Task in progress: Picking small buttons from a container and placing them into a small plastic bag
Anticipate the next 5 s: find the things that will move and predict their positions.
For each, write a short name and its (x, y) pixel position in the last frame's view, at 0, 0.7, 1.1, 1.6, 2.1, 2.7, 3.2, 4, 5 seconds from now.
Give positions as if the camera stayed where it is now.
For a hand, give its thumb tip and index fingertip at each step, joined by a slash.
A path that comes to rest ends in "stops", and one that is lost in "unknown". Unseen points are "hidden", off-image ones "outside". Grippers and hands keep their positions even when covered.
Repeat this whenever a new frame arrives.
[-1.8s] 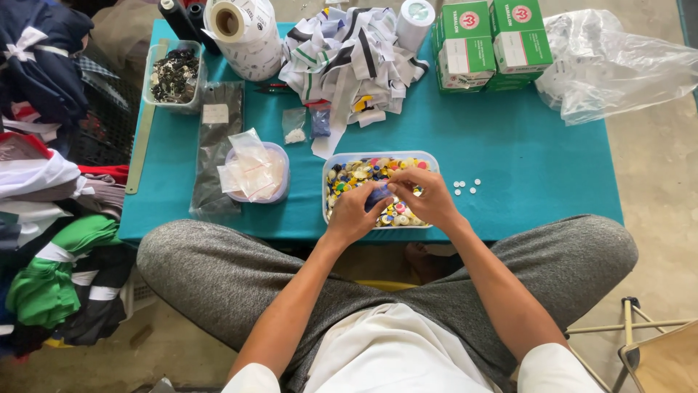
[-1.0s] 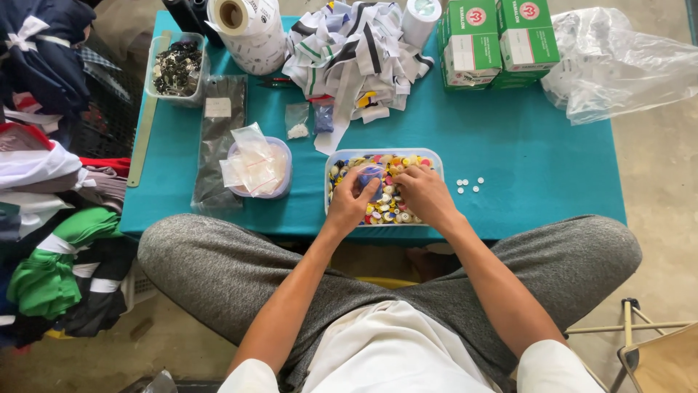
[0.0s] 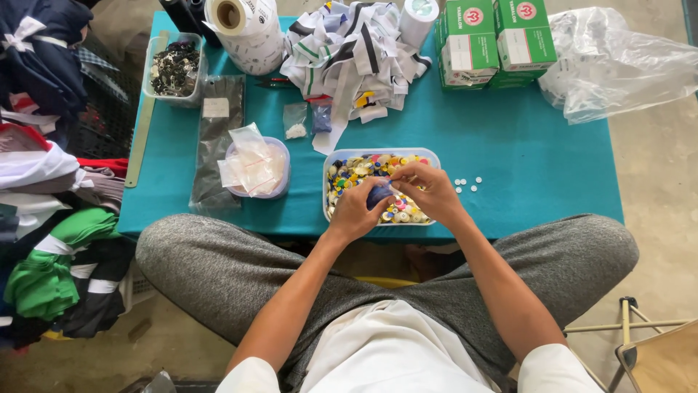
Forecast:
small plastic bag of blue buttons: (378, 194) (370, 182) (376, 182) (375, 182) (368, 180) (369, 185) (378, 193) (363, 177) (369, 187)
left hand: (395, 198)/(387, 184) (381, 185)/(377, 176) (387, 193)/(380, 173) (386, 192)/(378, 186) (377, 182)/(373, 175) (384, 185)/(375, 180) (397, 198)/(388, 186) (376, 178)/(371, 173) (383, 184)/(379, 185)

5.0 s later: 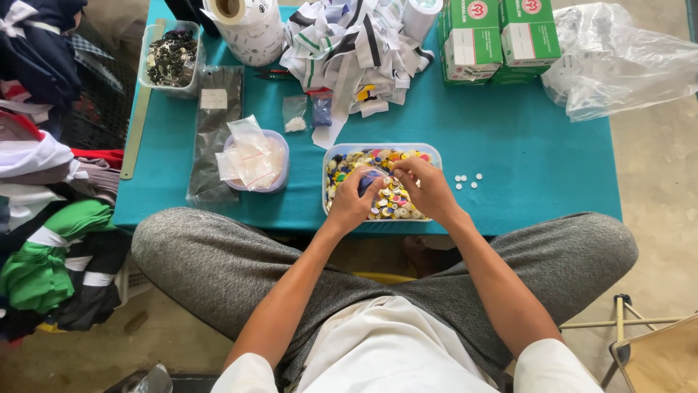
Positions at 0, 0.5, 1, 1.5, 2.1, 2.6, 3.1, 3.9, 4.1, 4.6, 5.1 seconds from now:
small plastic bag of blue buttons: (370, 181) (377, 190) (380, 189) (384, 192) (380, 190) (380, 188) (379, 187) (381, 185) (381, 183) (390, 162) (357, 107)
left hand: (384, 179)/(380, 179) (395, 192)/(390, 187) (398, 202)/(386, 186) (401, 211)/(391, 192) (394, 200)/(387, 192) (397, 200)/(386, 194) (398, 194)/(390, 188) (397, 194)/(398, 178) (392, 184)/(396, 175) (388, 176)/(384, 156) (384, 190)/(387, 171)
right hand: (396, 173)/(390, 169) (392, 181)/(382, 177) (393, 182)/(386, 178) (396, 184)/(393, 181) (391, 187)/(389, 179) (394, 184)/(391, 177) (394, 184)/(384, 174) (396, 183)/(389, 178) (397, 179)/(391, 173) (402, 160)/(398, 158) (365, 92)/(365, 88)

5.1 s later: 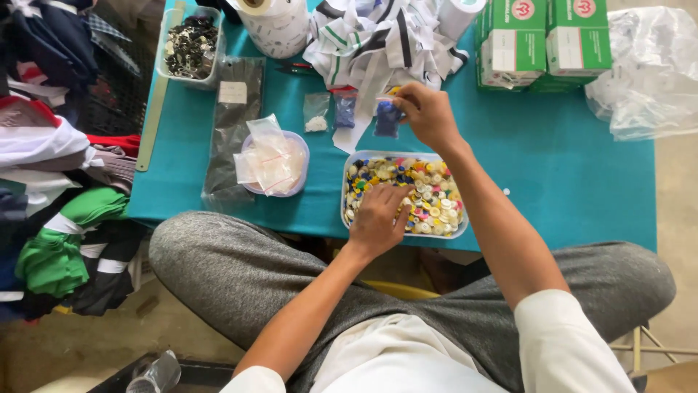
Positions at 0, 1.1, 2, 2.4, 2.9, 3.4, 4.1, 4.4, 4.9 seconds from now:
small plastic bag of blue buttons: (387, 117) (371, 113) stops
small clear zip bag: (267, 138) (267, 138) (267, 138) (267, 138) (267, 138) (267, 138) (273, 140) (284, 144) (372, 189)
left hand: (409, 207)/(414, 188) (408, 204)/(411, 194) (394, 197)/(390, 177) (449, 244)/(458, 187) (386, 194)/(443, 179) (399, 227)/(392, 215) (273, 164)/(293, 143) (290, 150)/(295, 121) (382, 199)/(388, 170)
right hand: (396, 100)/(397, 96) (393, 95)/(383, 84) (423, 204)/(422, 184) (470, 192)/(420, 167) (404, 229)/(401, 174) (416, 226)/(428, 206) (422, 214)/(423, 202) (421, 211)/(424, 200) (417, 211)/(411, 200)

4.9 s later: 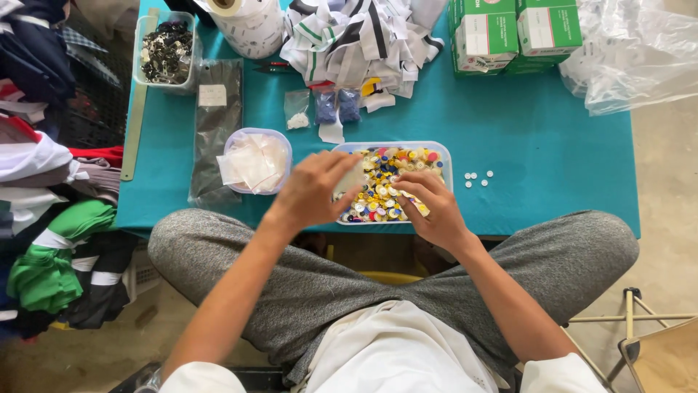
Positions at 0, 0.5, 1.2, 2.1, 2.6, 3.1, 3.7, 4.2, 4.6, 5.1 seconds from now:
small clear zip bag: (350, 178) (375, 199) (382, 202) (378, 197) (372, 196) (367, 183) (369, 179) (376, 200) (381, 223) (380, 199)
left hand: (361, 187)/(365, 158) (388, 206)/(395, 180) (387, 208)/(395, 183) (387, 206)/(388, 177) (385, 201)/(386, 180) (377, 192)/(378, 165) (383, 191)/(380, 164) (388, 208)/(385, 181) (393, 233)/(389, 207) (389, 208)/(386, 183)
right hand: (396, 197)/(389, 186) (397, 207)/(389, 199) (395, 212)/(386, 194) (391, 217)/(380, 195) (398, 210)/(384, 191) (409, 182)/(410, 161) (409, 191)/(403, 182) (405, 207)/(405, 200) (407, 226)/(406, 217) (405, 202)/(406, 197)

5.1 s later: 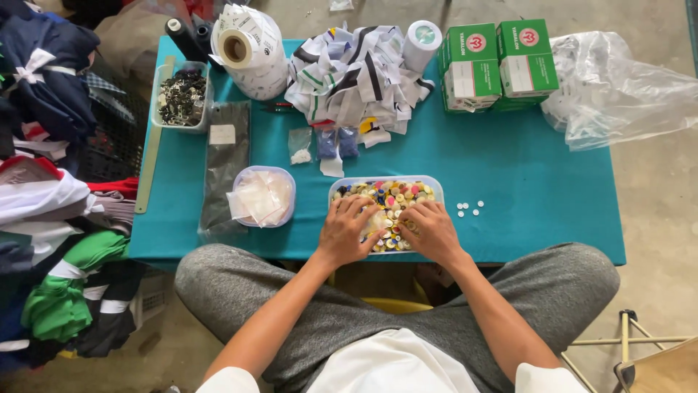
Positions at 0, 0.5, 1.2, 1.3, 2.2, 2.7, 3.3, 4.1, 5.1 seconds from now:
small clear zip bag: (374, 223) (370, 210) (380, 212) (382, 209) (379, 215) (387, 208) (387, 203) (380, 216) (379, 228)
left hand: (383, 232)/(380, 208) (381, 218)/(376, 197) (391, 220)/(387, 198) (391, 218)/(388, 196) (394, 223)/(387, 195) (387, 222)/(384, 207) (369, 201)/(374, 190) (395, 225)/(390, 196) (394, 234)/(397, 207)
right hand: (399, 226)/(400, 221) (406, 204)/(403, 195) (406, 213)/(399, 200) (409, 211)/(400, 198) (384, 219)/(387, 209) (408, 206)/(406, 197) (410, 207)/(413, 200) (390, 221)/(385, 217) (394, 228)/(384, 219)

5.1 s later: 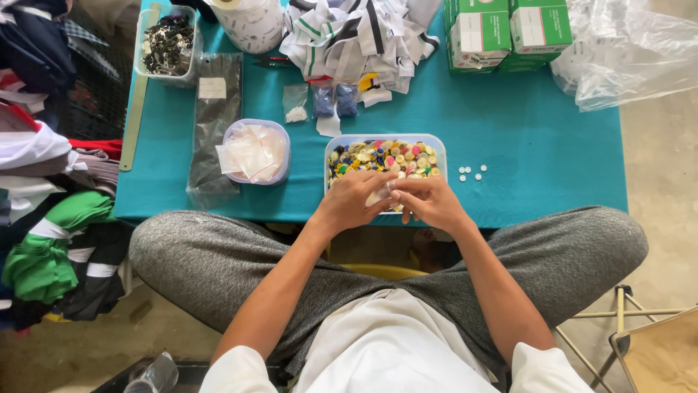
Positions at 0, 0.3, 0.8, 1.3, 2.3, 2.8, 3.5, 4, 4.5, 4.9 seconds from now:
small clear zip bag: (381, 194) (382, 193) (382, 178) (378, 190) (371, 174) (374, 175) (377, 183) (383, 170) (359, 165) (363, 165)
left hand: (396, 201)/(401, 172) (392, 203)/(395, 174) (377, 199)/(379, 154) (392, 199)/(396, 172) (386, 183)/(382, 153) (386, 188)/(380, 159) (389, 191)/(383, 167) (394, 179)/(388, 163) (367, 162)/(360, 147) (372, 163)/(366, 148)
right hand: (396, 195)/(386, 185) (395, 198)/(385, 185) (401, 192)/(394, 175) (398, 204)/(379, 186) (401, 193)/(396, 183) (404, 176)/(402, 168) (408, 173)/(403, 164) (412, 167)/(409, 158) (407, 192)/(403, 190) (411, 183)/(402, 179)

